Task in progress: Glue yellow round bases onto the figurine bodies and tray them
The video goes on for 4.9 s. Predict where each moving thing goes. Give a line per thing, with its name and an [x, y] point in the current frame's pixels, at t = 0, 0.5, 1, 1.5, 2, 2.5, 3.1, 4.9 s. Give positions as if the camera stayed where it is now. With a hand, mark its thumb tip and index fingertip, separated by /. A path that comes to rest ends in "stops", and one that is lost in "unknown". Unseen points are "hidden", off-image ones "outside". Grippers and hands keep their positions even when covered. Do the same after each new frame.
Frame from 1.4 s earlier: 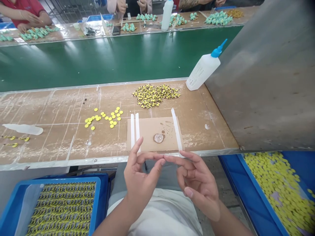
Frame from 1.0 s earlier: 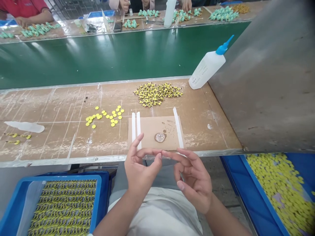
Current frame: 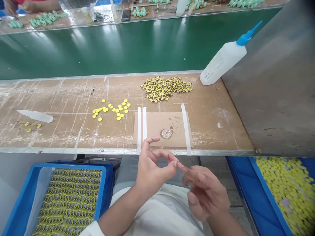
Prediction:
left hand: [175, 159]/[158, 140] [152, 142]/[144, 134] [146, 134]/[143, 127] [145, 138]/[142, 125] [153, 147]/[142, 131] [151, 149]/[145, 137] [143, 148]/[135, 134] [73, 110]/[55, 91]
right hand: [191, 194]/[200, 179] [220, 171]/[197, 152] [189, 155]/[189, 147] [186, 152]/[188, 145] [161, 149]/[162, 142] [159, 149]/[158, 147] [158, 146]/[157, 149] [177, 91]/[178, 90]

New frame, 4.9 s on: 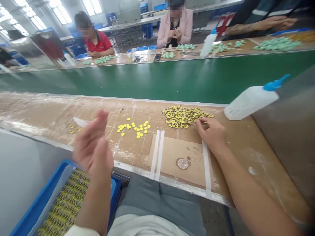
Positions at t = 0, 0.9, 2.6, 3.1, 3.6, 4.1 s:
yellow and black figurine body: hidden hidden [207, 138] [202, 147] [200, 150] [201, 151]
left hand: [114, 128]/[108, 113] [129, 135]/[131, 120] outside/[198, 217] unknown
right hand: [198, 121]/[199, 120] [203, 125]/[203, 123] [211, 140]/[209, 139] [209, 149]/[203, 147] [205, 151]/[204, 148] [205, 153]/[205, 151]

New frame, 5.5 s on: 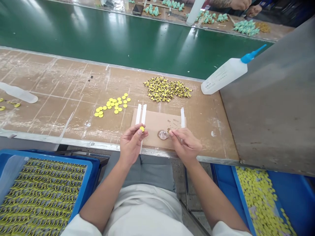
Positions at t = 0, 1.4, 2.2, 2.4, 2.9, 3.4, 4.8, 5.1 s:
yellow round base: [142, 129] [142, 128] [156, 146] [156, 147] stops
yellow and black figurine body: [168, 132] [170, 133] [165, 148] [165, 149] [162, 150] [161, 150] [160, 150] [158, 150]
left hand: [141, 130]/[141, 125] [142, 131]/[141, 125] [156, 151]/[154, 142] [156, 152]/[154, 143] [156, 153]/[154, 145] stops
right hand: [172, 134]/[172, 132] [174, 134]/[174, 132] [169, 149]/[173, 148] [170, 150]/[173, 149] [166, 152]/[171, 150] [166, 152]/[170, 152] [164, 152]/[168, 152] [162, 151]/[165, 149]

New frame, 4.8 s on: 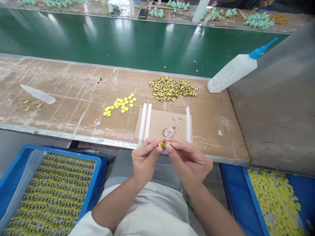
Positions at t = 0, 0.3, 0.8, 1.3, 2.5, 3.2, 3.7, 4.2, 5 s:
yellow round base: [160, 144] [160, 145] [162, 151] [167, 172] [165, 176] [159, 172] [161, 178] [161, 179] [157, 175]
yellow and black figurine body: [164, 145] [162, 145] [164, 149] [167, 166] [165, 167] [160, 163] [163, 168] [161, 168] [159, 166]
left hand: [161, 150]/[158, 141] [160, 150]/[157, 141] [164, 155]/[160, 147] [171, 180]/[161, 149] [169, 182]/[143, 132] [162, 182]/[142, 130] [163, 188]/[142, 134] [162, 183]/[135, 138] [156, 180]/[135, 137]
right hand: [168, 148]/[172, 147] [167, 146]/[169, 145] [168, 149]/[171, 148] [171, 167]/[171, 161] [166, 170]/[165, 162] [167, 169]/[169, 167] [168, 178]/[168, 179] [169, 174]/[166, 183] [163, 178]/[170, 152]

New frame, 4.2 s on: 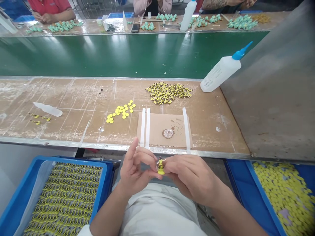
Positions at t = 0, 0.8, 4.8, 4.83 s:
left hand: [162, 178]/[135, 139] [158, 175]/[136, 138] outside outside
right hand: [168, 169]/[166, 177] [163, 173]/[167, 149] unknown

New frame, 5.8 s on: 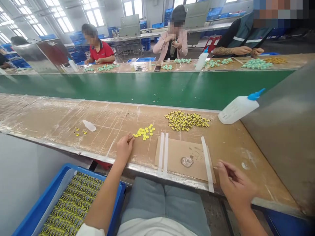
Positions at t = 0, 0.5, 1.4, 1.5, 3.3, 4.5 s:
yellow and black figurine body: hidden hidden hidden hidden [200, 148] [194, 160]
left hand: [133, 139]/[132, 133] [136, 138]/[133, 131] [140, 141]/[137, 138] [139, 141]/[136, 137] unknown

